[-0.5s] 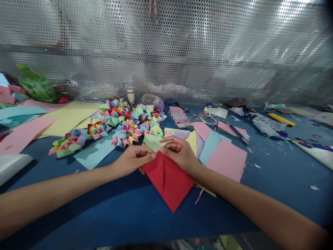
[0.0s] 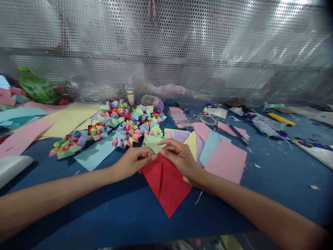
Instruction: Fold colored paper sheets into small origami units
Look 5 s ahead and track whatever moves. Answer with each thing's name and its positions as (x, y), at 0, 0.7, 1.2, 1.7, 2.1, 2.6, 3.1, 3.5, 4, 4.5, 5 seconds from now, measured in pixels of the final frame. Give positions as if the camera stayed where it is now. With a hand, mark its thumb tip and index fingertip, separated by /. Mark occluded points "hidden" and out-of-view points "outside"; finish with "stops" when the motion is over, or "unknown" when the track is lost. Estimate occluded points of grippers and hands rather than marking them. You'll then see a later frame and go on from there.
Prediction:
red origami paper: (166, 183) (168, 146) (156, 137) (160, 148) (160, 151) (153, 146) (162, 158) (157, 163) (162, 177) (162, 175) (162, 172)
left hand: (157, 156)/(155, 162) (147, 140)/(147, 154) (149, 145)/(150, 131) (155, 158)/(158, 135) (155, 167)/(157, 135) (151, 148)/(145, 141) (156, 158)/(156, 155) (133, 132)/(139, 157) (159, 163)/(156, 162) (159, 161)/(155, 162) (158, 155)/(156, 154)
right hand: (161, 150)/(157, 146) (185, 127)/(184, 125) (163, 160)/(152, 155) (159, 156)/(166, 136) (155, 161)/(161, 129) (165, 141)/(169, 129) (168, 143)/(161, 132) (162, 151)/(165, 153) (158, 159)/(161, 162) (158, 157)/(161, 162) (160, 152)/(160, 156)

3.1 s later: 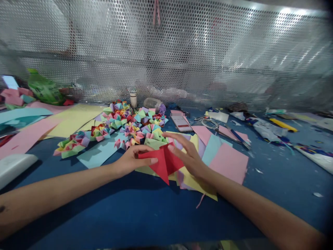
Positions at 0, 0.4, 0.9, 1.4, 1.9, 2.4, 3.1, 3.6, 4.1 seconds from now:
red origami paper: (164, 160) (158, 165) (163, 179) (164, 178) (164, 174) (164, 164) (160, 166) stops
left hand: (157, 160)/(157, 157) (137, 134)/(141, 159) (160, 165)/(158, 164) (161, 163)/(157, 164) (160, 157)/(158, 156) (153, 152)/(151, 153) (133, 196)/(148, 167) unknown
right hand: (170, 146)/(163, 135) (164, 153)/(167, 155) (160, 161)/(163, 165) (160, 160)/(162, 164) (162, 155)/(162, 158) (172, 155)/(175, 155) (172, 149)/(182, 155) stops

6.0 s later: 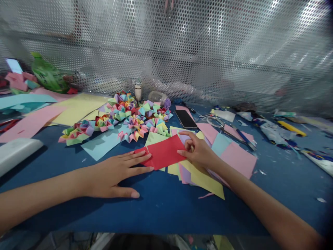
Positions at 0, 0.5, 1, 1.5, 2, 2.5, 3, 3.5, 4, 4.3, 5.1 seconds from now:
red origami paper: (142, 153) (144, 154) (141, 152) (143, 155) (143, 158) (143, 162) (136, 156) (150, 156) (162, 150) (165, 150) (160, 148)
red rectangular paper offcut: (167, 152) (168, 152) (166, 151) (169, 152) (183, 142) (224, 134) (227, 141) stops
right hand: (179, 151)/(178, 135) (180, 151)/(179, 133) (180, 147)/(180, 131) (181, 150)/(179, 133) (192, 140)/(192, 123) (237, 123)/(233, 117) (179, 142)/(177, 130) (154, 164)/(154, 150) (167, 151)/(168, 143) (167, 153)/(174, 150) (169, 158)/(165, 158)

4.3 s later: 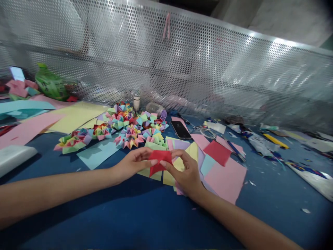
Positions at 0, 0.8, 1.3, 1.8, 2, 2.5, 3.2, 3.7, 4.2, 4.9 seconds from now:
red origami paper: (160, 160) (156, 157) (158, 155) (160, 157) (161, 158) (160, 159) (164, 154) (157, 157) (163, 153) (164, 155)
left hand: (158, 161)/(158, 157) (154, 154)/(157, 148) (153, 166)/(161, 149) (159, 163)/(162, 155) (160, 166)/(164, 158) (160, 172)/(163, 158) (158, 165)/(161, 155) (159, 169)/(158, 159) (158, 167)/(160, 152) (160, 166)/(161, 162)
right hand: (162, 162)/(169, 159) (164, 167)/(160, 167) (166, 156)/(168, 157) (166, 156)/(168, 156) (165, 156)/(171, 154) (165, 157)/(172, 153) (169, 153)/(177, 148) (158, 167)/(166, 150) (165, 155)/(175, 145) (162, 162)/(167, 148)

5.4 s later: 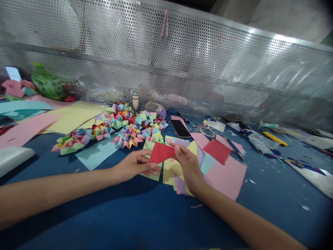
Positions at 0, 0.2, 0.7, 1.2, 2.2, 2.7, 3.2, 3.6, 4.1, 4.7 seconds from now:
red origami paper: (161, 153) (161, 153) (161, 156) (161, 168) (159, 167) (155, 166) (155, 167) (156, 164) (154, 165) (153, 166)
left hand: (159, 164)/(160, 158) (159, 164)/(159, 158) (160, 169)/(160, 164) (158, 163)/(159, 162) (158, 160)/(156, 170) (157, 160)/(157, 164) (158, 167)/(161, 165) (157, 168)/(158, 166) (158, 169)/(158, 166) (157, 166)/(155, 165)
right hand: (176, 145)/(169, 143) (175, 146)/(174, 140) (173, 147)/(170, 149) (167, 163)/(166, 152) (171, 155)/(175, 148) (166, 167)/(160, 164) (164, 168)/(164, 158) (162, 162)/(166, 154) (161, 164)/(164, 156) (164, 157)/(162, 163)

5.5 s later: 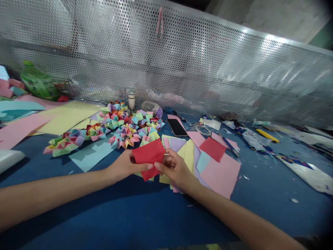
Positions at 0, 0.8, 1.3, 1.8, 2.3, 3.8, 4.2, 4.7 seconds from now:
red origami paper: (150, 157) (150, 162) (149, 164) (148, 159) (149, 175) (148, 170) (145, 157) (147, 160)
left hand: (153, 165)/(153, 161) (154, 170)/(153, 166) (151, 165)/(145, 169) (151, 161)/(145, 166) (152, 178)/(149, 180) (153, 169)/(155, 170) (151, 160)/(151, 160) (152, 165)/(145, 170)
right hand: (154, 164)/(157, 156) (156, 161)/(165, 167) (157, 159)/(160, 167) (154, 162)/(159, 171) (159, 159)/(161, 158) (155, 166)/(160, 159) (161, 157)/(166, 154) (155, 165)/(160, 152)

